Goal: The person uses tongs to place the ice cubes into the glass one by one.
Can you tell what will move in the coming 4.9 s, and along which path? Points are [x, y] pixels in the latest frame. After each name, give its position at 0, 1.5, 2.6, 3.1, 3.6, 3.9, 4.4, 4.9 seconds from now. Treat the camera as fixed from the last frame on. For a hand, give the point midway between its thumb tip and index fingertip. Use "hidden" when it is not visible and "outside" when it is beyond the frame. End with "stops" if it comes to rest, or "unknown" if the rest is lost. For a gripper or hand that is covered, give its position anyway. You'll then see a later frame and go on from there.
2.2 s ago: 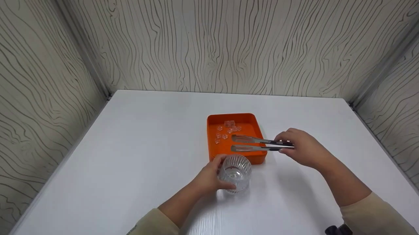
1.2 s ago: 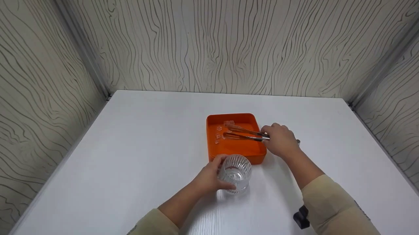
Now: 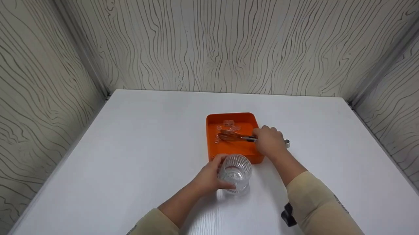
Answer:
metal tongs: [250, 138] [256, 136] [265, 143] [267, 149] [265, 158] [265, 159] [264, 157] [265, 145]
clear ice cube: [224, 135] [227, 133] [236, 140] [239, 148] [237, 160] [235, 163] hidden hidden
right hand: [260, 147] [267, 144] [283, 152] [287, 158] [285, 165] [285, 166] [284, 164] [283, 153]

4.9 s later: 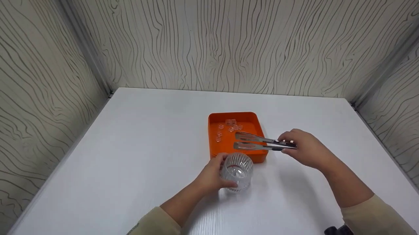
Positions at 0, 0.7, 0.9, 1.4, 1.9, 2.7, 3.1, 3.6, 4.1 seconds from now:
metal tongs: [267, 144] [260, 136] [255, 137] [249, 141] [247, 141] [248, 142] [253, 140] [260, 139] [264, 140]
clear ice cube: [219, 139] [219, 139] [219, 139] [219, 139] [219, 139] [219, 140] [223, 137] [229, 135] [232, 136]
right hand: [285, 153] [271, 145] [265, 146] [257, 148] [256, 149] [256, 149] [263, 148] [270, 146] [276, 148]

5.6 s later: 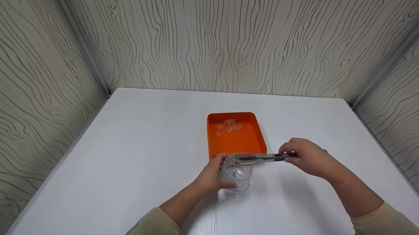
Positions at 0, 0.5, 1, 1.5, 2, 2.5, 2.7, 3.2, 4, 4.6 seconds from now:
metal tongs: [267, 157] [267, 158] [267, 158] [268, 156] [267, 146] [262, 138] [259, 135] [251, 134] [246, 138] [244, 139]
right hand: [287, 164] [287, 166] [286, 165] [286, 164] [283, 155] [275, 146] [270, 144] [261, 141] [254, 145] [253, 145]

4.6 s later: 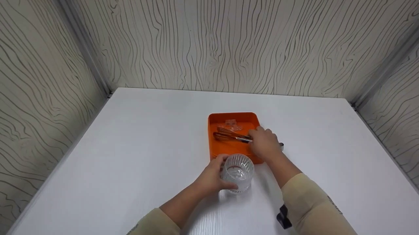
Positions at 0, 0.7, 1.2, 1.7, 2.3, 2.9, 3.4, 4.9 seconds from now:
metal tongs: [245, 139] [248, 140] [249, 140] [253, 139] [264, 141] [270, 150] [272, 157] [271, 149]
clear ice cube: [219, 134] [220, 136] [220, 137] [223, 134] [235, 138] [241, 151] [242, 160] hidden
right hand: [254, 146] [256, 147] [258, 147] [263, 146] [278, 148] [288, 156] [290, 162] [288, 157]

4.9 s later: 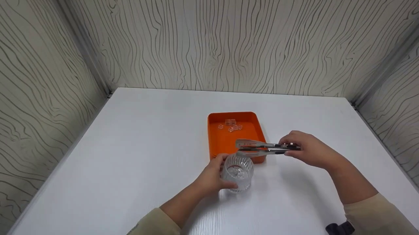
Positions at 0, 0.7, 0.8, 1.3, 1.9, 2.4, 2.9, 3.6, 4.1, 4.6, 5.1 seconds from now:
metal tongs: [270, 148] [268, 133] [267, 132] [264, 132] [260, 132] [258, 135] [259, 136] [260, 137] [263, 137] [268, 136] [270, 137]
right hand: [287, 156] [282, 143] [281, 142] [276, 140] [272, 139] [270, 143] [270, 143] [271, 146] [273, 145] [280, 145] [285, 147]

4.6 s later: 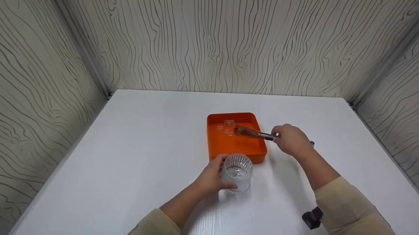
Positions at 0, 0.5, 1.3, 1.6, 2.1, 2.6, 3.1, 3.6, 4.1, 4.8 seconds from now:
metal tongs: [266, 136] [268, 138] [269, 150] [268, 155] [266, 156] [266, 156] [266, 149] [265, 143] [261, 138] [257, 137]
clear ice cube: [238, 131] [240, 132] [239, 147] [237, 153] [236, 154] hidden hidden hidden hidden hidden
right hand: [278, 145] [284, 148] [288, 159] [287, 163] [285, 165] [284, 165] [283, 160] [281, 153] [272, 148] [266, 145]

